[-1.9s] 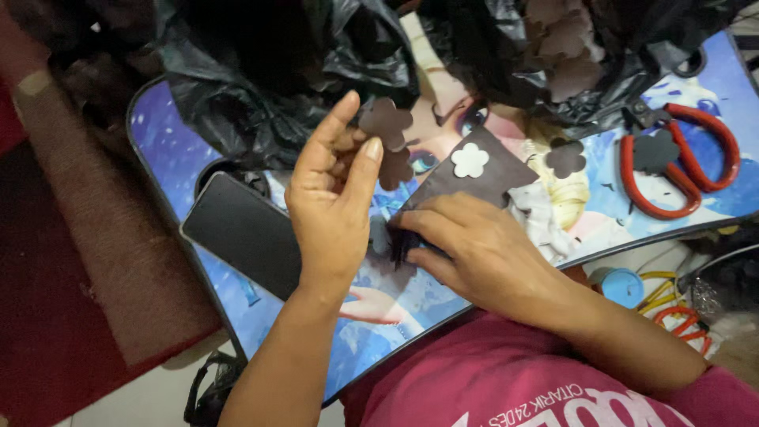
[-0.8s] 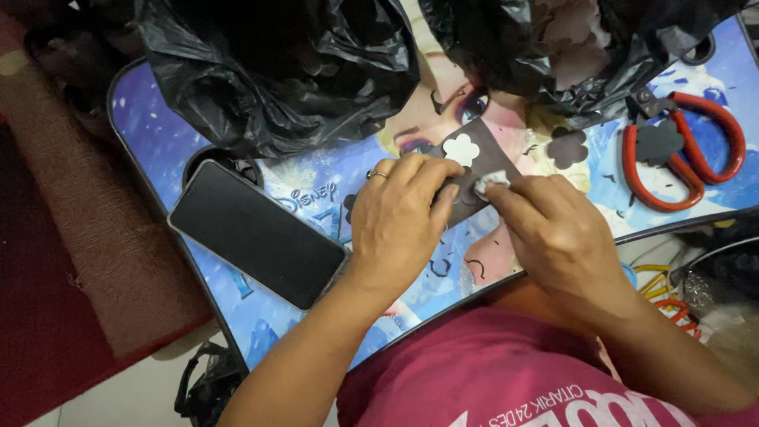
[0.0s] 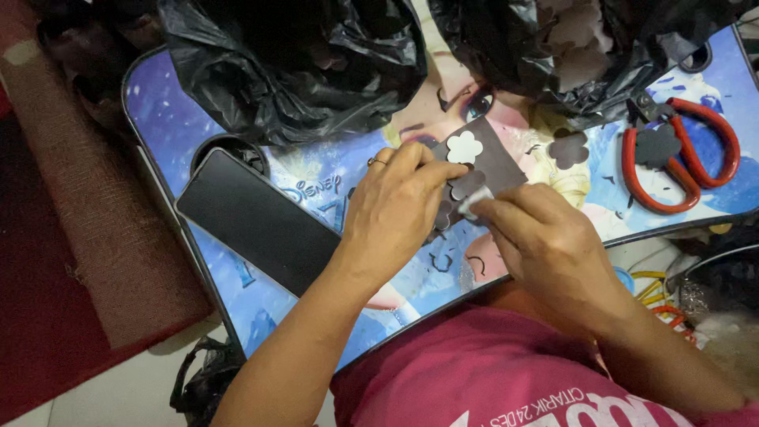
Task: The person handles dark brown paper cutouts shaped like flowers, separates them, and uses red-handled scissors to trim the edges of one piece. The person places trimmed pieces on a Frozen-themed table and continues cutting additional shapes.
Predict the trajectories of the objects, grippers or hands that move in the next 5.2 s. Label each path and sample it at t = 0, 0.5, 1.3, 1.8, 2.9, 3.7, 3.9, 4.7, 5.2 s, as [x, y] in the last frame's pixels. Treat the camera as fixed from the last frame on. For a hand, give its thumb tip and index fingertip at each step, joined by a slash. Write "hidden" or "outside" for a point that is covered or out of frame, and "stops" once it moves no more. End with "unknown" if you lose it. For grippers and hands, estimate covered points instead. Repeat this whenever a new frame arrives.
white wiping cloth: [476, 203] [466, 207] [462, 166] [447, 178] [428, 179] [499, 196] [487, 195] [436, 190] [428, 189]
brown flower cutout: [468, 186] [441, 169] hidden hidden [435, 136] [424, 131] stops
left hand: [442, 183]/[462, 169] [429, 175]/[445, 161] [438, 176]/[452, 146] [426, 177]/[455, 146] [416, 190]/[432, 129] [428, 173]/[419, 151] [426, 176]/[418, 149] [426, 173]/[419, 167] [427, 175]/[418, 169]
right hand: [491, 225]/[474, 205] [487, 222]/[475, 207] [479, 187]/[467, 165] [463, 220]/[445, 183] [455, 210]/[432, 181] [486, 195]/[482, 182] [454, 188]/[446, 167] [454, 222]/[436, 192] [450, 220]/[425, 189]

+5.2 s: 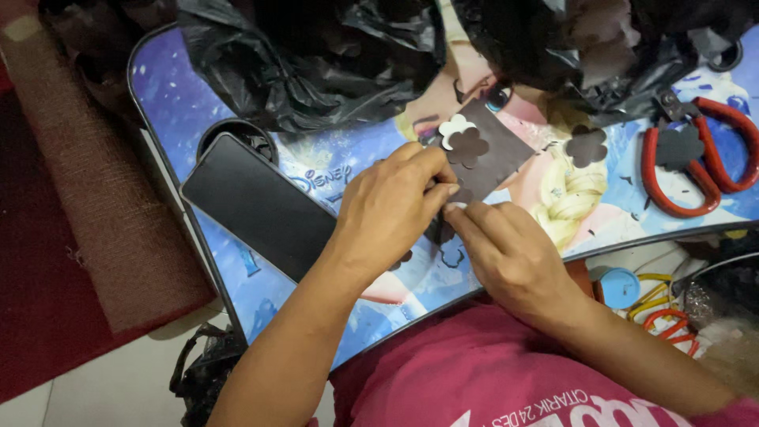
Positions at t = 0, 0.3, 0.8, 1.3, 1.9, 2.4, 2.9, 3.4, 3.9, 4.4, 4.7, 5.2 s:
white wiping cloth: [455, 208] [461, 198] [470, 183] [493, 192] [526, 189] [561, 187] stops
brown flower cutout: hidden hidden [449, 198] [452, 191] [447, 198] [445, 219] [441, 227] [436, 235] [432, 244] [429, 259] [429, 277] [353, 295]
left hand: [451, 190]/[441, 183] [451, 188]/[440, 180] [442, 189]/[435, 159] [442, 191]/[438, 172] [372, 159]/[367, 133] [374, 213]/[372, 185] [374, 201]/[363, 184] [369, 208]/[369, 193] [410, 264]/[423, 246] [420, 275]/[403, 228] [421, 279]/[414, 238] [337, 286]/[331, 272]
right hand: [473, 238]/[449, 205] [487, 250]/[472, 223] [492, 220]/[469, 182] [490, 228]/[472, 196] [467, 212]/[469, 174] [473, 218]/[476, 201] [423, 243]/[420, 216] [457, 211]/[450, 192] [486, 259]/[493, 245] [491, 267]/[497, 256] [461, 294]/[474, 283] [576, 169]/[595, 160]

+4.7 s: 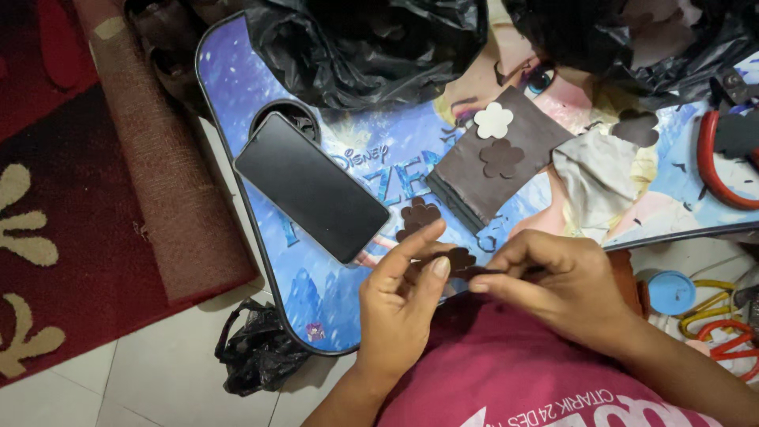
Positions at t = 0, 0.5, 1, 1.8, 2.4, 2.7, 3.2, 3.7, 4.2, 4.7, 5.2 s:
white wiping cloth: [594, 179] [593, 170] [645, 169] hidden hidden hidden [719, 286] hidden hidden hidden [528, 273]
brown flower cutout: [500, 158] [500, 158] [500, 158] [500, 158] [495, 163] [469, 174] [240, 289] [270, 285] [333, 277] stops
brown flower cutout: [454, 260] [379, 273] [365, 280] stops
brown rectangular sheet: [497, 160] [497, 160] [497, 160] [497, 160] [497, 160] [497, 160] [497, 160] [497, 160] [496, 194] [513, 193] [495, 180]
plastic bottle with yellow cap: hidden hidden hidden [746, 230] [729, 241] [722, 245] [713, 251] hidden hidden hidden hidden
left hand: [445, 268]/[440, 227] [362, 271]/[357, 257] [303, 270]/[304, 253] [447, 168]/[432, 139] [449, 165]/[441, 158] [413, 184]/[403, 179] [221, 280]/[218, 272] [368, 262]/[373, 235] [467, 267]/[470, 236] [485, 225]/[493, 179] [474, 234]/[484, 212]
right hand: [485, 286]/[498, 276] [611, 162]/[633, 153] [677, 155]/[675, 149] outside [743, 254]/[745, 241] [729, 237]/[743, 229] outside [725, 244]/[754, 239] [756, 243]/[755, 231] [758, 254]/outside [506, 248]/[507, 229]

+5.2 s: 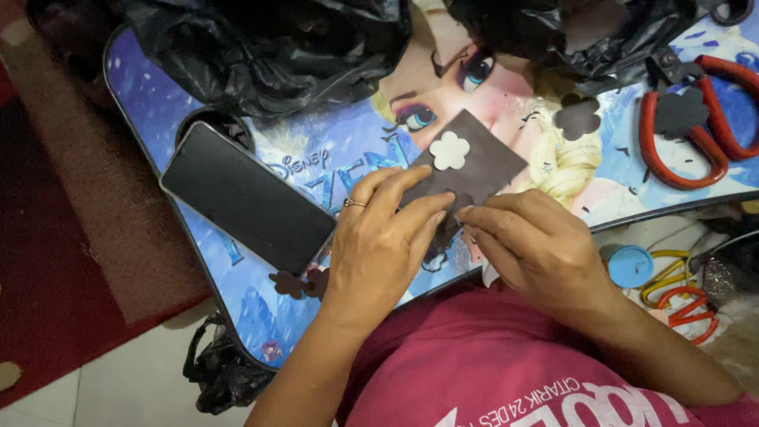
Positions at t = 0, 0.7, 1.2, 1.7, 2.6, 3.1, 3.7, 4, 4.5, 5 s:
white wiping cloth: [484, 263] hidden hidden hidden hidden hidden hidden hidden [573, 223] [556, 196]
brown flower cutout: [578, 116] [578, 116] [578, 116] [578, 116] [578, 116] [578, 116] [571, 111] [571, 116] [540, 190] hidden
brown flower cutout: [458, 208] [456, 199] [452, 196] [447, 200] [455, 189] [451, 190] [443, 195] [447, 201] [465, 198] [407, 252]
left hand: [437, 221]/[445, 197] [437, 208]/[441, 185] [440, 230]/[447, 205] [441, 246]/[445, 201] [427, 209]/[441, 188] [424, 212]/[436, 185] [440, 206]/[432, 181] [439, 201]/[431, 194] [453, 196]/[456, 170] [402, 260]/[393, 233]
right hand: [471, 232]/[470, 213] [494, 240]/[476, 214] [493, 210]/[481, 189] [462, 192]/[452, 177] [459, 229]/[440, 205] [459, 224]/[445, 205] [569, 131]/[573, 116] [572, 131]/[578, 124] [579, 197]/[570, 190] [560, 165]/[557, 152]

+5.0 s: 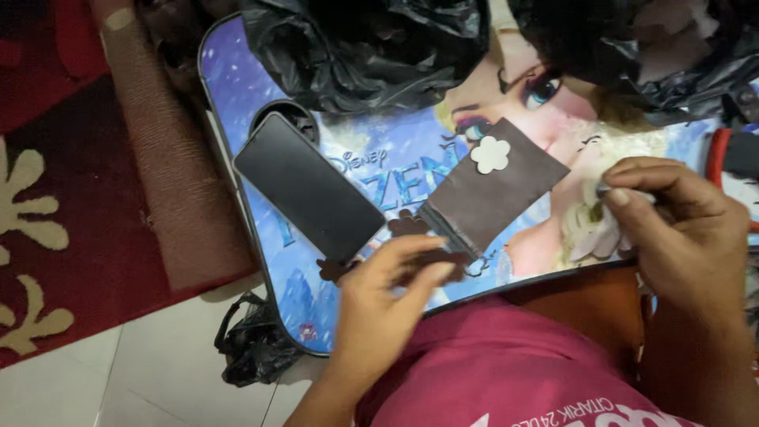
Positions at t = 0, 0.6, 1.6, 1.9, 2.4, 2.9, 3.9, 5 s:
white wiping cloth: [607, 225] [579, 207] [563, 211] hidden hidden hidden hidden [599, 207]
left hand: [443, 268]/[437, 241] [421, 233]/[409, 206] [477, 227]/[480, 185] [474, 247]/[465, 212] [480, 252]/[470, 211] [482, 246]/[473, 208] [474, 226]/[473, 196] [358, 299]/[332, 260]
right hand: [615, 195]/[614, 181] [585, 201]/[588, 187] [570, 205]/[572, 189] [499, 219]/[494, 202] [501, 216]/[492, 196] [499, 209]/[485, 187] [528, 223]/[522, 206] [603, 176]/[612, 159]

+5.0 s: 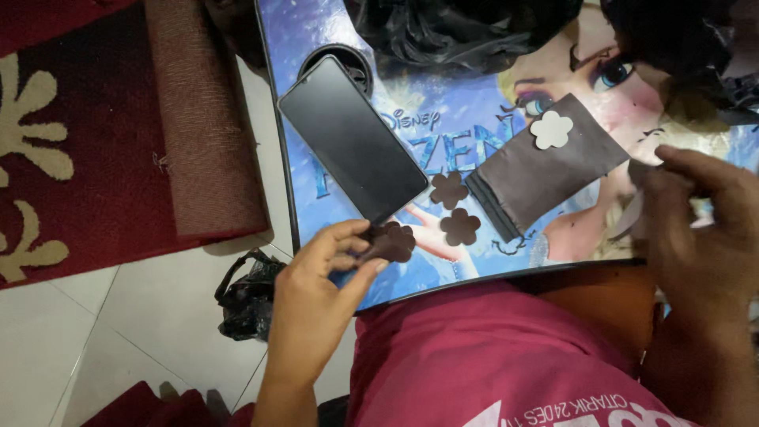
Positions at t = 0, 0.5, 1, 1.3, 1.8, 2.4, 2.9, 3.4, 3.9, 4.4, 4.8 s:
white wiping cloth: [640, 208] [650, 182] stops
brown flower cutout: [394, 242] [393, 240] [395, 240] [396, 243] [354, 247] [384, 248] [383, 248] [289, 252] hidden hidden hidden
small pile of brown flower cutouts: [454, 209] [449, 210] [459, 225] [455, 231] [398, 238] [431, 257] [418, 274] hidden hidden hidden hidden
left hand: [381, 267]/[360, 225] [400, 250]/[360, 229] [385, 248]/[372, 238] [383, 252]/[373, 231] [346, 256]/[350, 231] [395, 260]/[391, 225] [378, 251]/[392, 224] [301, 245]/[305, 227] [285, 297]/[254, 287] [258, 270]/[255, 277] [360, 133]/[350, 120]
right hand: [647, 179]/[661, 162] [451, 206]/[449, 167] [461, 240]/[456, 211] [460, 235]/[463, 216] [412, 245]/[416, 212] [446, 256]/[440, 234] [448, 267]/[441, 242] [429, 267]/[421, 202] [426, 240]/[420, 203] [406, 262]/[397, 236] [446, 184]/[451, 159]

